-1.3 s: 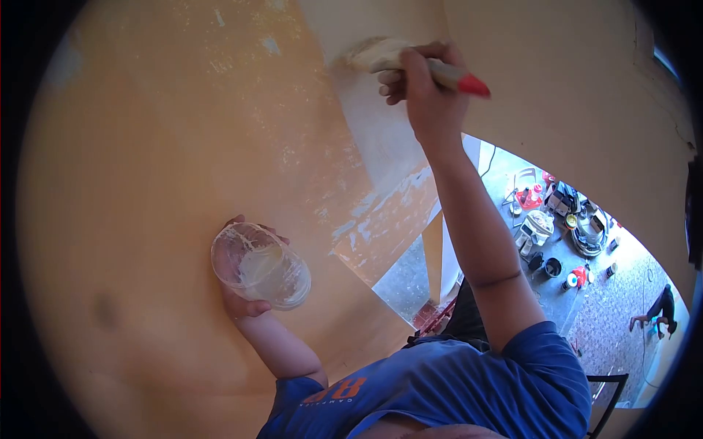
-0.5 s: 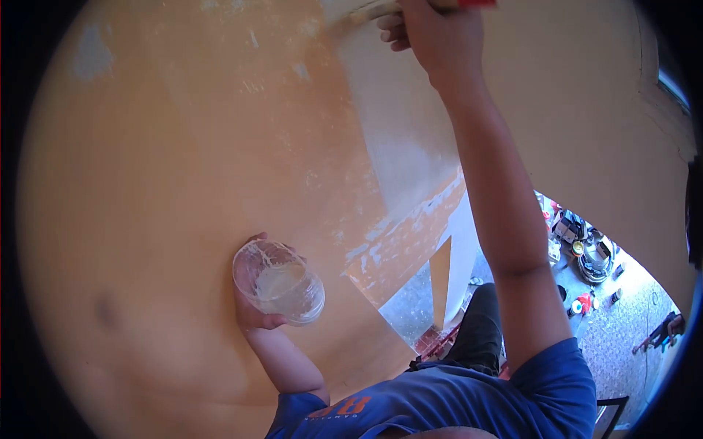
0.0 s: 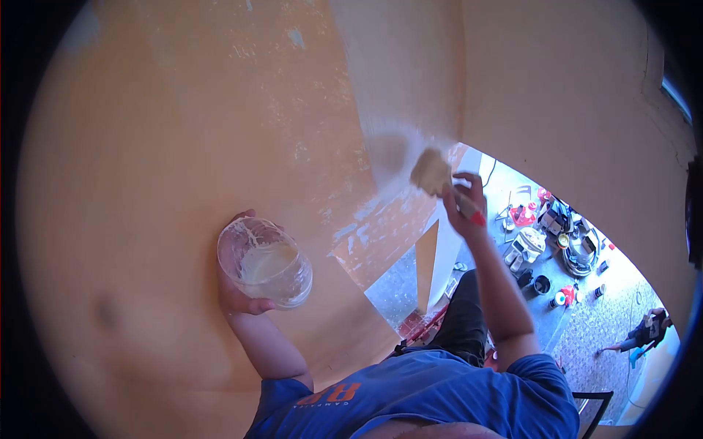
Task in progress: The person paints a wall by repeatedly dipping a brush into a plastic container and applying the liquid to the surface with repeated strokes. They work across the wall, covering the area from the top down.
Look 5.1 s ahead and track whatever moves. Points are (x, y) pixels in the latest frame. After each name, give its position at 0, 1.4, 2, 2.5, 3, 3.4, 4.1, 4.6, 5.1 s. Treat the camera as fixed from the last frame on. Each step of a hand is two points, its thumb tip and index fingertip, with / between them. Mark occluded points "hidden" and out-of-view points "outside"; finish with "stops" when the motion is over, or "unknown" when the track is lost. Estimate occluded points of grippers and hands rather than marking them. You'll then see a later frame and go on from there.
paintbrush with red-tipped handle: (448, 190) (427, 131) hidden (439, 95) hidden hidden (441, 48) hidden outside
right hand: (444, 190)/(458, 175) (442, 144)/(426, 140) unknown

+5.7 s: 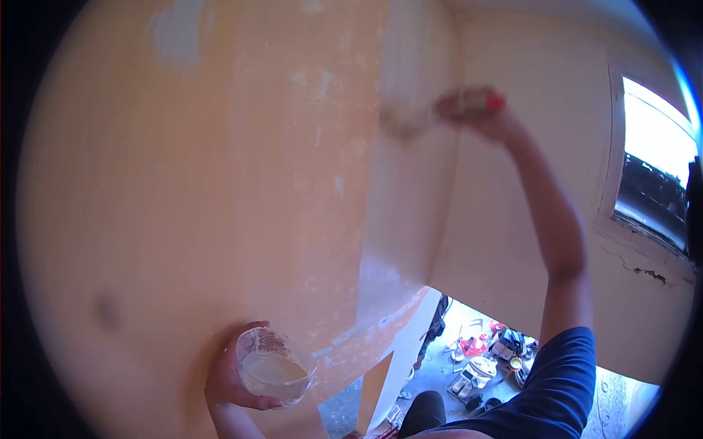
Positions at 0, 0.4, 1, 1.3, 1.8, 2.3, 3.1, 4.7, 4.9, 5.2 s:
paintbrush with red-tipped handle: (442, 112) (456, 4) (491, 220) (429, 275) (410, 393) (413, 408) stops
left hand: (279, 407)/(260, 324) (277, 410)/(261, 325) (277, 412)/(264, 319) (274, 412)/(261, 318) (282, 413)/(267, 324) (280, 404)/(236, 309) (287, 398)/(261, 308) (292, 396)/(255, 320) unknown
right hand: (447, 120)/(438, 110) outside (464, 209)/(462, 198) (430, 280)/(427, 270) (410, 398)/(410, 393) (416, 407)/(415, 406) (410, 409)/(408, 408) stops

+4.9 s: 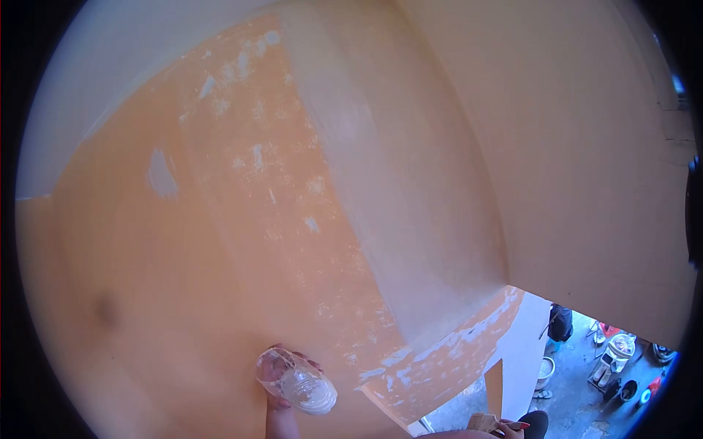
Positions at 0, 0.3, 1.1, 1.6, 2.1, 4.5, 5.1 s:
paintbrush with red-tipped handle: (497, 426) (496, 424) (495, 430) (497, 432) (498, 429) (524, 407) (474, 411)
right hand: (500, 425)/(498, 423) (499, 425)/(497, 423) (500, 428)/(498, 425) (503, 429)/(502, 426) (504, 427)/(503, 424) (535, 405)/(541, 399) (482, 409)/(486, 404)

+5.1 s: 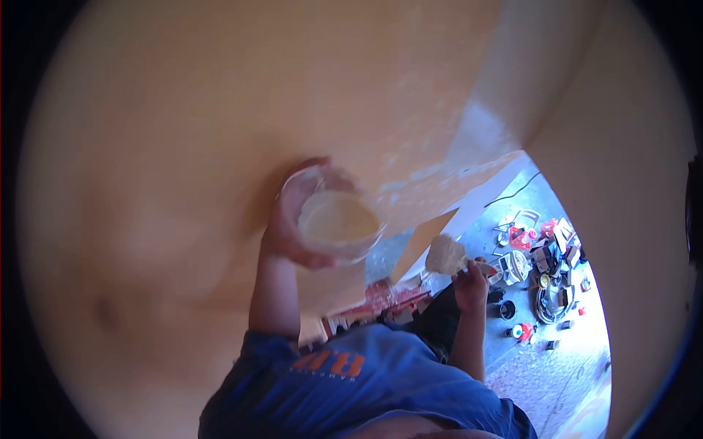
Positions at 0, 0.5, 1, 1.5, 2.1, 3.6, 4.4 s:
paintbrush with red-tipped handle: (461, 262) (454, 269) (451, 267) (461, 260) (480, 258) (410, 283) (404, 290)
clear plastic paint container: (332, 215) (349, 258) (394, 281) (414, 290) (411, 288) (395, 289) (391, 292)
left hand: (333, 266)/(327, 161) (356, 294)/(335, 210) (401, 315)/(377, 244) (415, 326)/(400, 252) (406, 320)/(402, 247) (394, 314)/(395, 255) (391, 319)/(391, 261)
right hand: (471, 264)/(475, 259) (466, 270)/(469, 267) (474, 267)/(461, 254) (476, 265)/(463, 251) (500, 269)/(486, 251) (407, 290)/(409, 279) (401, 298)/(406, 288)

